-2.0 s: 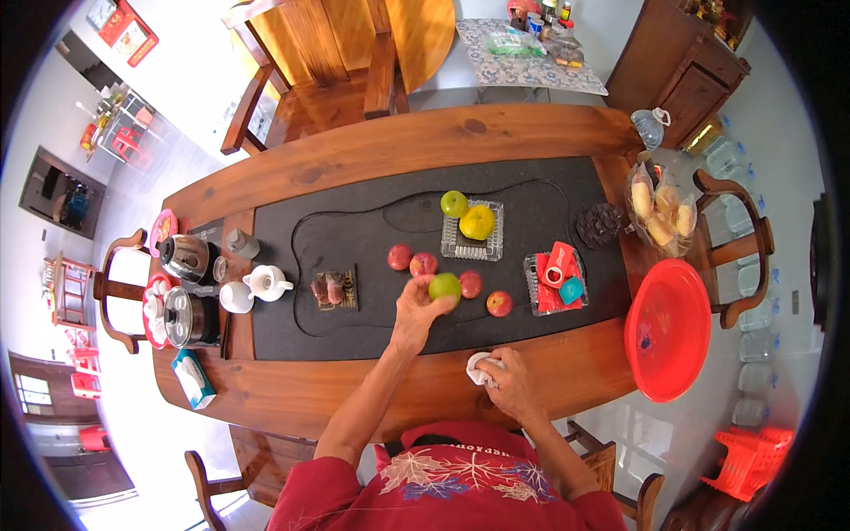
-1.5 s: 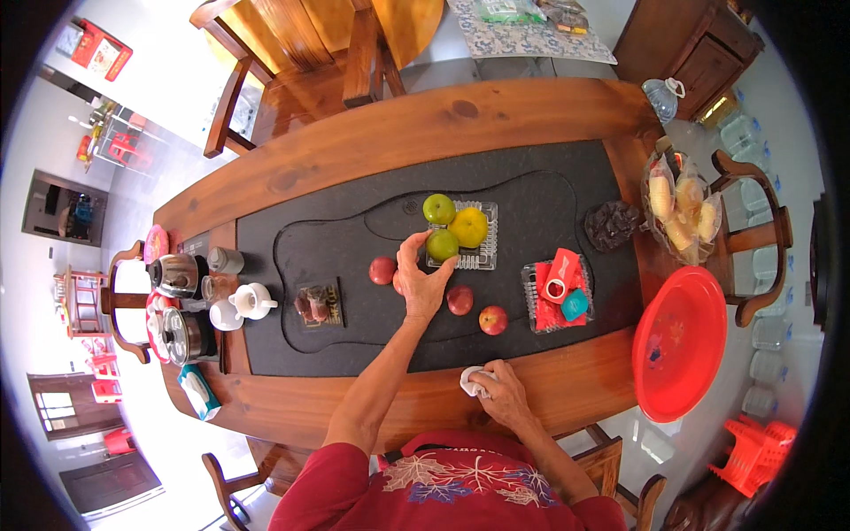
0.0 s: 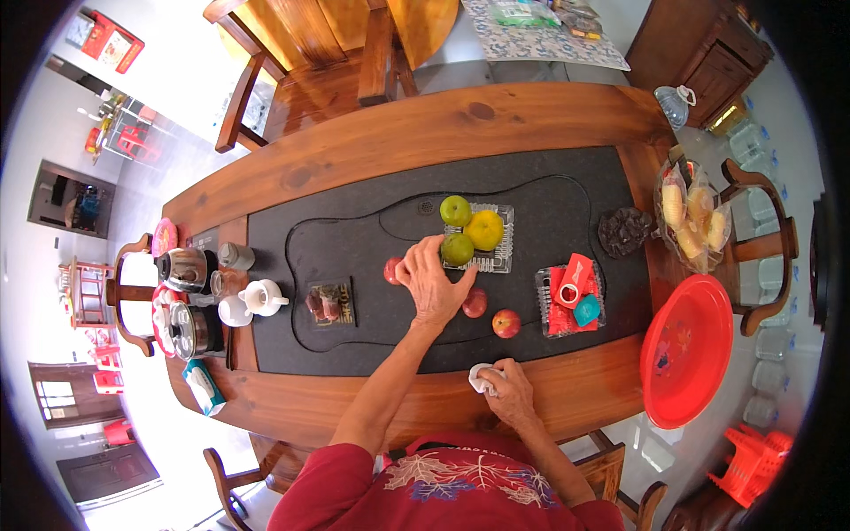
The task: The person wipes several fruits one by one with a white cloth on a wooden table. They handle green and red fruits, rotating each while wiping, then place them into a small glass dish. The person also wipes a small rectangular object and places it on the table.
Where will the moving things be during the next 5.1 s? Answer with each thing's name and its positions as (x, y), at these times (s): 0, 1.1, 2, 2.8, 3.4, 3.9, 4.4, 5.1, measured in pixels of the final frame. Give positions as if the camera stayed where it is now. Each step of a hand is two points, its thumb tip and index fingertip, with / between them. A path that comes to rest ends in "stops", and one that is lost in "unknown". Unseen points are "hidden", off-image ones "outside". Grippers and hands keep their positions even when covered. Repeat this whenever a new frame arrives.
white cloth: (482, 378) (459, 366) (377, 419) (398, 403) (381, 416) (384, 417) (396, 401) (387, 401)
red round fruit: (393, 271) (403, 345) hidden (384, 411) (370, 415) (353, 400) (361, 404) hidden
left hand: (460, 266)/(438, 239) (387, 335)/(407, 315) (376, 387)/(398, 362) (369, 376)/(400, 356) (353, 373)/(393, 371) (338, 378)/(367, 378) (342, 368)/(382, 381) (365, 373)/(393, 356)
right hand: (487, 389)/(482, 375) (462, 379)/(457, 364) (381, 420)/(371, 407) (390, 405)/(385, 385) (387, 422)/(375, 410) (386, 426)/(377, 413) (391, 402)/(389, 382) (400, 413)/(378, 396)

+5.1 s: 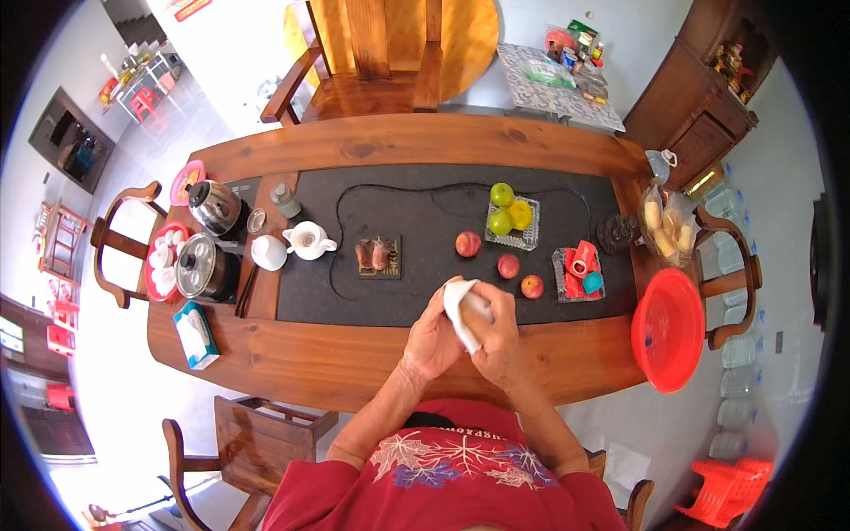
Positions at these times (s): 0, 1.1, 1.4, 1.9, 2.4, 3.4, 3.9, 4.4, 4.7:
white cloth: (461, 312) (473, 307) (463, 307) (479, 308) (454, 322) (482, 359) (537, 345) (535, 351) (533, 351)
red round fruit: hidden (451, 316) (446, 320) (460, 319) (450, 290) (478, 315) (515, 265) (530, 234) (532, 231)
left hand: (438, 290)/(463, 279) (478, 329)/(446, 287) (475, 331)/(452, 281) (458, 308)/(469, 295) (433, 293)/(469, 293) (483, 321)/(473, 302) (523, 275)/(507, 259) (532, 244)/(520, 227) (532, 243)/(520, 224)
right hand: (467, 329)/(459, 301) (471, 312)/(466, 294) (465, 328)/(464, 296) (473, 324)/(474, 299) (463, 343)/(447, 324) (487, 343)/(477, 336) (538, 341)/(532, 348) (536, 350)/(533, 352) (534, 351)/(530, 352)

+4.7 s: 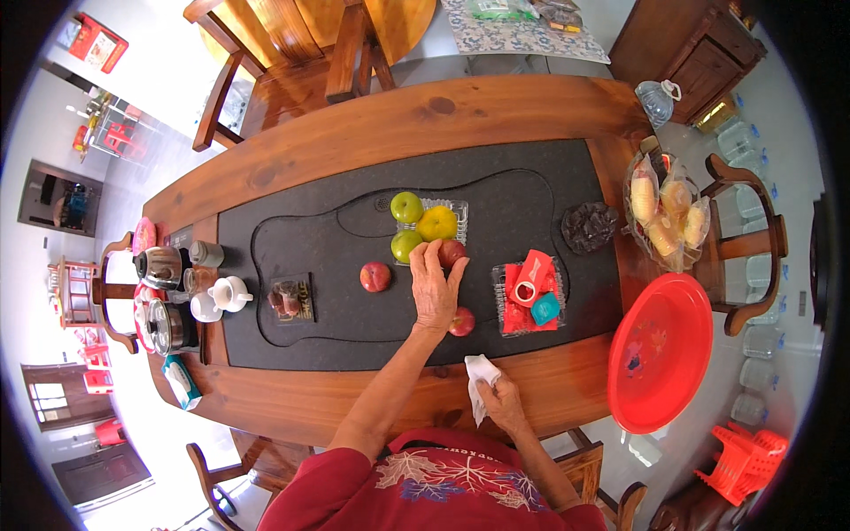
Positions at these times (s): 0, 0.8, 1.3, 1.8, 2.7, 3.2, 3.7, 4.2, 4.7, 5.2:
white cloth: (479, 381) (474, 379) (409, 363) (345, 384) (328, 385) (342, 388) (322, 396) (352, 373) (351, 392) (379, 386)
red round fruit: hidden (425, 296) (399, 360) (377, 371) (333, 391) (320, 368) (324, 377) (328, 386) (333, 363) (338, 370)
left hand: (461, 260)/(439, 241) (434, 307)/(425, 280) (403, 360)/(407, 323) (339, 376)/(344, 347) (350, 396)/(346, 371) (313, 365)/(341, 340) (311, 394)/(324, 338) (321, 388)/(341, 334) (314, 354)/(345, 351) (333, 370)/(338, 338)
right hand: (478, 383)/(478, 381) (475, 378)/(476, 369) (413, 380)/(408, 360) (352, 400)/(343, 375) (332, 391)/(320, 371) (351, 402)/(341, 384) (334, 416)/(314, 397) (350, 384)/(347, 358) (362, 413)/(338, 403) (377, 388)/(381, 371)

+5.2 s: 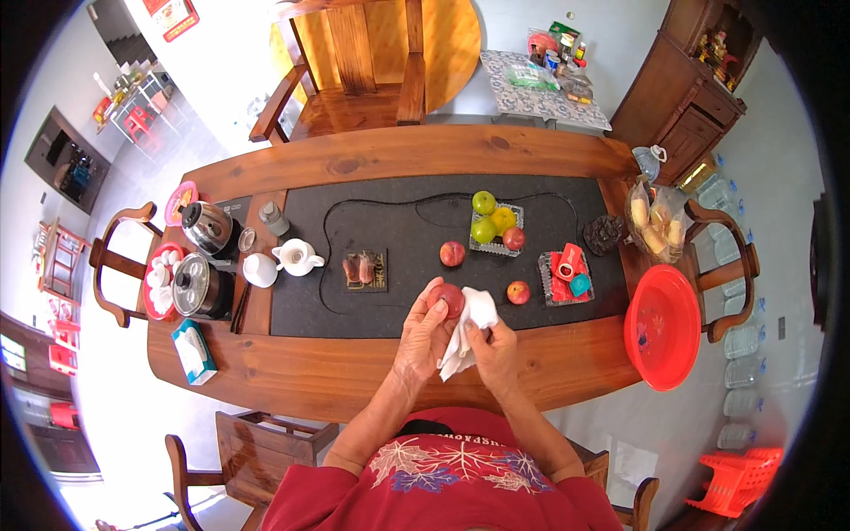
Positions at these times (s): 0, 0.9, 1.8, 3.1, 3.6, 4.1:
white cloth: (469, 327) (452, 316) (489, 381) (498, 367) (518, 354) (532, 347)
red round fruit: (446, 300) hidden (467, 343) (489, 339) (490, 319) (497, 317)
left hand: (441, 301)/(442, 279) (470, 333)/(439, 289) (468, 360)/(469, 323) (500, 356)/(484, 330) (496, 331)/(483, 311) (500, 330)/(495, 307)
right hand: (469, 327)/(471, 314) (459, 345)/(442, 326) (486, 329)/(457, 341) (504, 350)/(493, 356) (519, 347)/(511, 336) (533, 340)/(526, 334)

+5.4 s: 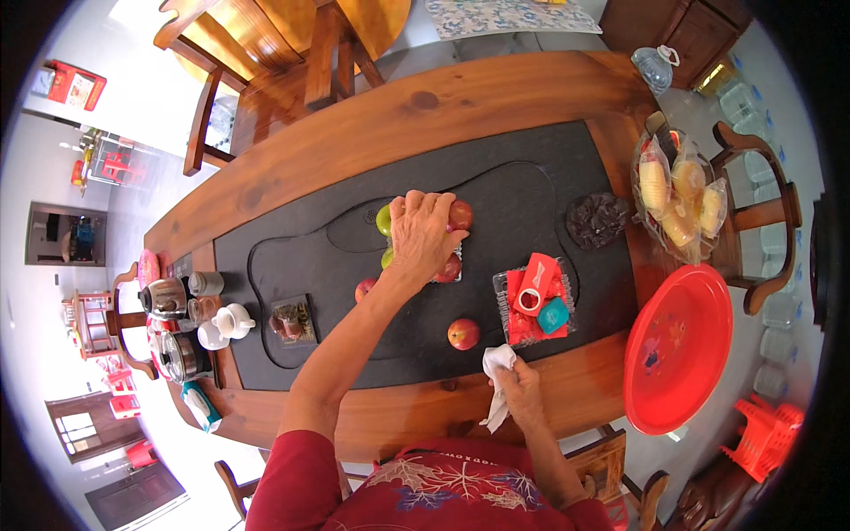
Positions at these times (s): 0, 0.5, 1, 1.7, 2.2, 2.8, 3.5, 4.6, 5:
white cloth: (498, 377) (496, 377) (496, 376) (413, 408) (385, 418) (349, 429) (369, 436) (370, 425) (373, 437)
red-yellow round fruit: (464, 333) (464, 333) (465, 332) (419, 371) (375, 406) (358, 407) (338, 409) (333, 416) (329, 409)
left hand: (462, 234)/(455, 198) (454, 226)/(441, 189) (469, 346)/(464, 316) (443, 405)/(427, 373) (378, 415)/(386, 381) (334, 413)/(355, 389) (319, 412)/(337, 381) (330, 427)/(330, 388) (341, 425)/(326, 386)
right hand: (497, 370)/(492, 357) (497, 371)/(491, 357) (497, 367)/(492, 363) (441, 420)/(411, 407) (393, 435)/(379, 411) (358, 447)/(338, 431) (369, 442)/(368, 431) (379, 435)/(364, 420) (381, 452)/(362, 436)

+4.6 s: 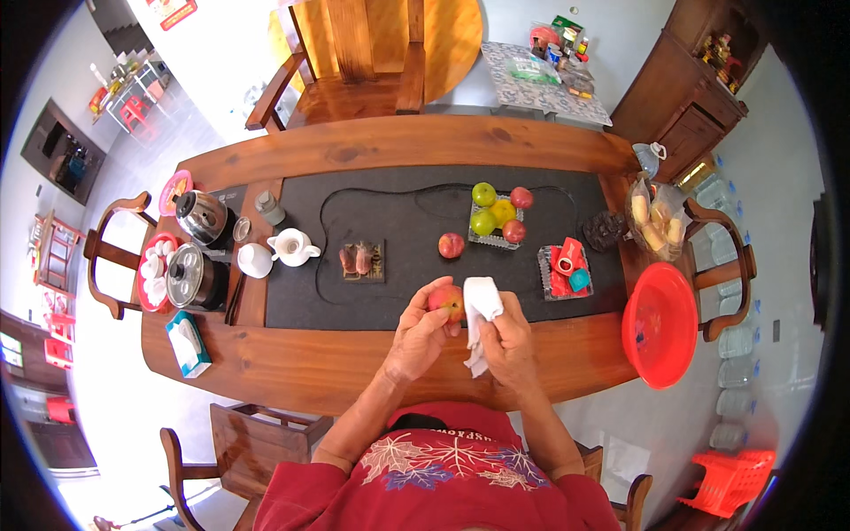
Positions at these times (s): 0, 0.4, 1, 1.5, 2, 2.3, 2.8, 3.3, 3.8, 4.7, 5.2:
white cloth: (479, 312) (482, 321) (447, 312) (469, 322) (487, 334) (460, 314) (488, 306) (453, 364) (485, 325) (492, 363) (507, 330)
red-yellow round fruit: (446, 303) (437, 302) (442, 300) (446, 298) (447, 297) (445, 289) (459, 305) (452, 306) (467, 338) (476, 327) (485, 292)
left hand: (444, 310)/(448, 278) (449, 315)/(439, 280) (465, 328)/(437, 285) (450, 315)/(439, 281) (430, 302)/(452, 284) (433, 300)/(452, 284) (458, 318)/(454, 290) (453, 319)/(447, 289) (475, 361)/(472, 319) (483, 331)/(473, 319) (492, 294)/(479, 285)
right hand: (484, 324)/(475, 307) (482, 344)/(474, 320) (459, 332)/(455, 310) (476, 305)/(459, 301) (486, 323)/(479, 313) (460, 336)/(454, 318) (492, 317)/(492, 301) (459, 357)/(451, 347) (490, 324)/(480, 318) (494, 339)/(485, 353) (510, 339)/(512, 337)

